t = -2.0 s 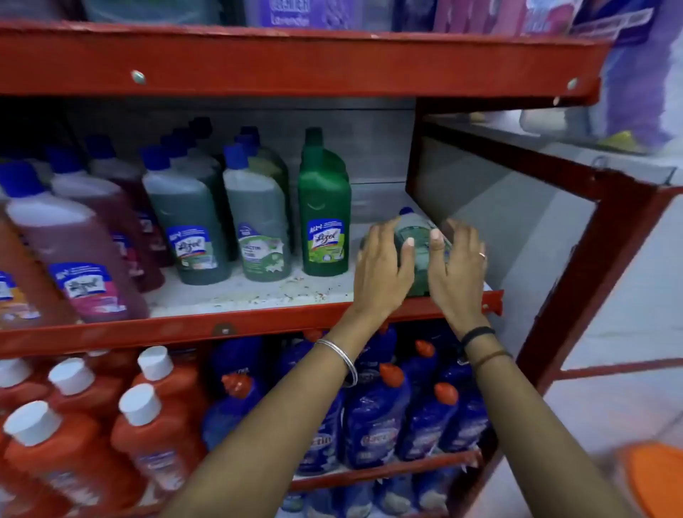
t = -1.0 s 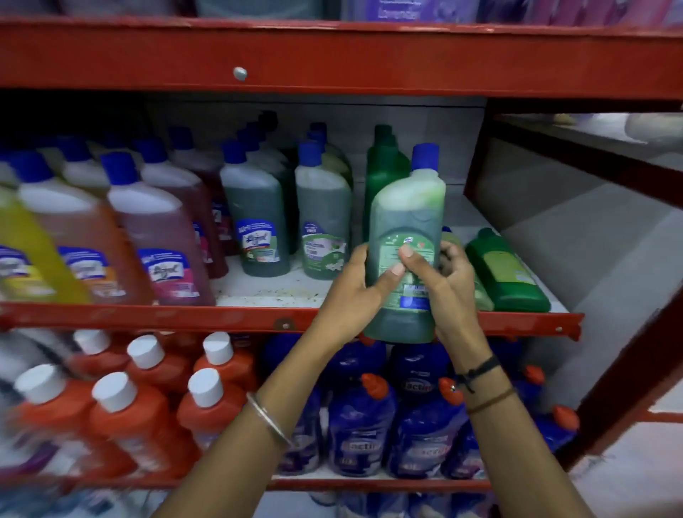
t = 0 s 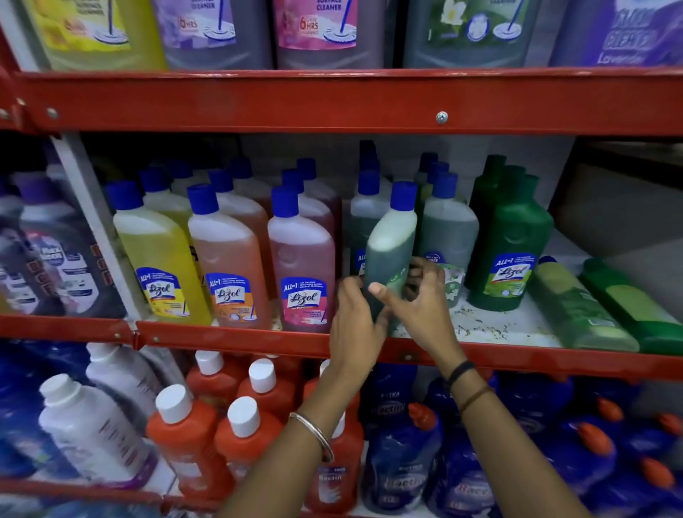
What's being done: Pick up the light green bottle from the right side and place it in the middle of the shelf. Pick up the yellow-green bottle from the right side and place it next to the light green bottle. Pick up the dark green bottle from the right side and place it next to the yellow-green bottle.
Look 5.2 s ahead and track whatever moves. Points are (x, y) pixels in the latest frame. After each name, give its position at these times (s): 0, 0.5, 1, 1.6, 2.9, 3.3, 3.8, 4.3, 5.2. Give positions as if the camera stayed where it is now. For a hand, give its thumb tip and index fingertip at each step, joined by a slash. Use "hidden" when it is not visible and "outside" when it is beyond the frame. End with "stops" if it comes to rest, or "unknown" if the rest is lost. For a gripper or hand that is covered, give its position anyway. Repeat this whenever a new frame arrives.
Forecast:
light green Lizol bottle with blue cap: (388, 251) (382, 261) (377, 263) stops
yellow-green Bactin bottle with blue cap: (579, 307) (579, 307) (579, 307) (582, 300) (463, 266) (464, 263) (455, 263) stops
dark green Lizol bottle with green cap: (634, 307) (634, 307) (634, 307) (634, 307) (634, 307) (634, 307) (634, 307) (643, 303) (555, 260)
left hand: (389, 307)/(367, 284) (384, 321)/(353, 269) (445, 304)/(428, 261) (594, 293)/(556, 300) (460, 314)/(441, 293) (458, 315)/(435, 282) (450, 320)/(422, 279) (601, 312)/(581, 285) (558, 307)/(526, 257)
right hand: (370, 286)/(404, 258) (387, 275)/(387, 258) (480, 282)/(481, 275) (608, 306)/(609, 316) (462, 291)/(470, 271) (453, 290)/(473, 267) (475, 280)/(466, 267) (625, 291)/(623, 293) (572, 299)/(580, 267)

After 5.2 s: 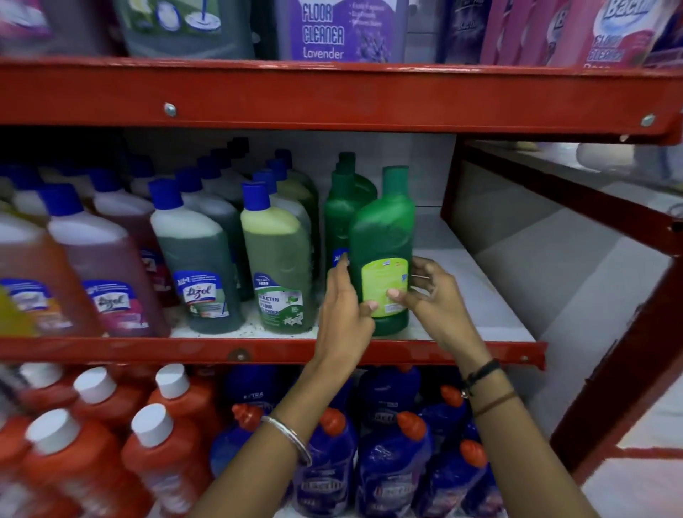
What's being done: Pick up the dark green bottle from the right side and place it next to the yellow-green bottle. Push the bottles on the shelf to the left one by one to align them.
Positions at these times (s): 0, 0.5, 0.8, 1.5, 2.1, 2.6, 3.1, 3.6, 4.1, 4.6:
dark green Lizol bottle with green cap: (382, 254) (370, 258) (366, 263) (357, 264) (357, 272) stops
left hand: (373, 300)/(345, 251) (366, 322)/(349, 297) (364, 323)/(343, 280) (342, 333)/(324, 271) (276, 315)/(265, 286) (244, 292)/(242, 268) (150, 300)/(169, 277) (130, 294)/(157, 275) (42, 307)/(79, 296) outside/(51, 292)
right hand: (388, 291)/(399, 260) (350, 287)/(371, 270) (362, 282)/(372, 267) (379, 281)/(372, 277) (347, 321)/(336, 303) (291, 279)/(303, 272) (223, 328)/(233, 299) (192, 289)/(231, 281) (110, 324)/(146, 300) (92, 303)/(121, 321)

